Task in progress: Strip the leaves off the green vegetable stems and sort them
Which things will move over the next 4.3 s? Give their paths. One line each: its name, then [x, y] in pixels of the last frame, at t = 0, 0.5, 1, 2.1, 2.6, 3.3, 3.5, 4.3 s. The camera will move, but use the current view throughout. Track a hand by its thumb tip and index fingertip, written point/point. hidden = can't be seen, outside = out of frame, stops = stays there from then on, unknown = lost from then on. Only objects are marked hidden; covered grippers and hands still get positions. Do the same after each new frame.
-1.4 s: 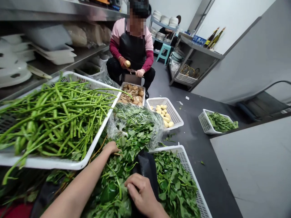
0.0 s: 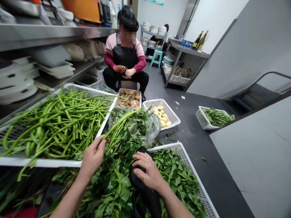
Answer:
green water spinach stem: [114, 128] [91, 160] [103, 162] [106, 166] [115, 163] [92, 204] [91, 179] [89, 157]
left hand: [106, 140]/[108, 137] [49, 202]/[59, 187] [60, 207]/[72, 189] [92, 189]/[98, 184] [110, 188]/[115, 189] [108, 152]/[111, 148] [95, 139]/[98, 137] [52, 101]/[53, 102]
right hand: [134, 168]/[131, 168] [136, 144]/[134, 142] [146, 130]/[146, 136] [166, 158]/[167, 158] [124, 153]/[122, 152] [109, 163]/[110, 168] [107, 170]/[108, 180] [103, 198]/[104, 204]

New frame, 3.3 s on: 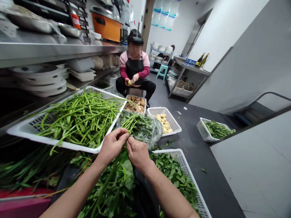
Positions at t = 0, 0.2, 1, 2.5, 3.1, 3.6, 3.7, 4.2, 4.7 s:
green water spinach stem: [114, 168] [113, 152] [111, 138] [109, 137] [122, 157] [114, 112] [100, 99] hidden hidden
left hand: [128, 132]/[128, 133] [121, 122]/[121, 123] [97, 95]/[99, 95] [86, 84]/[89, 88] [123, 132]/[126, 134] [112, 111]/[114, 117] [101, 99]/[104, 103] [94, 107]/[89, 103] [98, 103]/[90, 97]
right hand: [125, 145]/[124, 150] [122, 150]/[121, 159] [114, 176]/[114, 183] [115, 147]/[115, 145] [115, 148]/[115, 152] unknown

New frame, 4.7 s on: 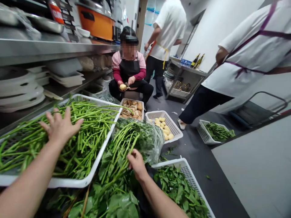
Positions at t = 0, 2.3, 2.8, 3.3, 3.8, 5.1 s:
green water spinach stem: [126, 162] [141, 186] [136, 177] outside [146, 190] [154, 159]
left hand: [87, 119]/[76, 111] [141, 204]/[135, 212] [139, 204]/outside [142, 187]/[143, 180] [110, 205]/outside [115, 201]/[114, 173]
right hand: [128, 154]/[129, 156] [190, 187]/[187, 183] [138, 182]/[135, 188] [138, 181]/[138, 181] [164, 143]/[163, 147] [165, 126]/[165, 133]

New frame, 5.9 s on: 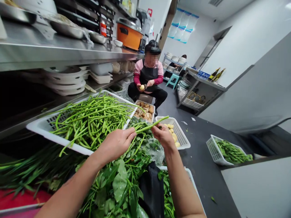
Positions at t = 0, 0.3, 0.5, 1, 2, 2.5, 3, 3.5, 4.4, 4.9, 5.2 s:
green water spinach stem: [143, 129] [132, 120] [105, 97] hidden hidden hidden hidden hidden hidden hidden hidden
green water spinach stem: hidden hidden hidden [137, 138] [152, 161] [152, 161] [152, 164] [142, 166] [81, 101] hidden hidden
left hand: [135, 134]/[132, 140] [118, 122]/[117, 129] [101, 104]/[102, 108] [139, 139]/[140, 139] [147, 165]/[150, 159] [153, 166]/[155, 168] [155, 164]/[155, 163] [147, 154]/[146, 154] [89, 96]/[79, 103] [88, 113]/[87, 116] [124, 136]/[125, 134]
right hand: [150, 127]/[153, 131] [151, 121]/[154, 125] [147, 131]/[151, 133] [133, 150]/[131, 147] [179, 147]/[178, 147] [194, 156]/[191, 165] [170, 168]/[169, 156] [157, 169]/[152, 168] [131, 189]/[127, 199] [133, 144]/[132, 145] [127, 145]/[128, 145]

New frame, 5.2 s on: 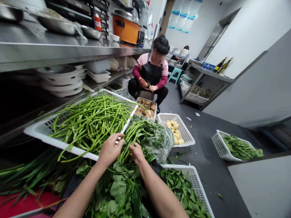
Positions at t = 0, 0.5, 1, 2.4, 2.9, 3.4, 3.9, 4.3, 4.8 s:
green water spinach stem: [130, 147] [151, 139] [155, 165] [145, 163] [126, 168] [122, 157] hidden hidden hidden
green water spinach stem: hidden hidden hidden hidden hidden hidden hidden [131, 139] [138, 133]
left hand: [123, 138]/[124, 136] [139, 157]/[140, 157] [143, 177]/[146, 167] [148, 168]/[148, 158] [132, 140]/[128, 139] [111, 125]/[107, 127] [98, 111]/[102, 108] [112, 135]/[116, 129] [139, 150]/[139, 143]
right hand: [128, 146]/[128, 146] [172, 171]/[164, 171] [183, 172]/[179, 175] [146, 162]/[143, 157] [140, 174]/[136, 179] [126, 176]/[125, 175] [122, 165]/[125, 159] [129, 139]/[129, 139] [130, 180]/[128, 184]

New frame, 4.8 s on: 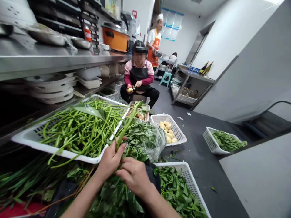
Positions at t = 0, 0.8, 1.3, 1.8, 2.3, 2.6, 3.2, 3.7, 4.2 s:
green water spinach stem: [125, 130] [143, 145] [142, 149] [140, 151] [140, 151] [142, 150] [141, 155] [129, 162] [123, 172]
left hand: [125, 144]/[127, 139] [124, 164]/[128, 162] [130, 165]/[127, 166] [128, 157]/[124, 166] [132, 158]/[128, 169] [134, 159]/[131, 169] [136, 164]/[136, 171] [146, 133]/[146, 141] [141, 129]/[140, 138]
right hand: [117, 170]/[116, 175] [179, 134]/[176, 134] [190, 134]/[184, 131] [163, 152]/[165, 159] [187, 170]/[189, 178] [170, 154]/[168, 146] [152, 143]/[149, 149] [138, 153]/[134, 157] [129, 153]/[125, 151]

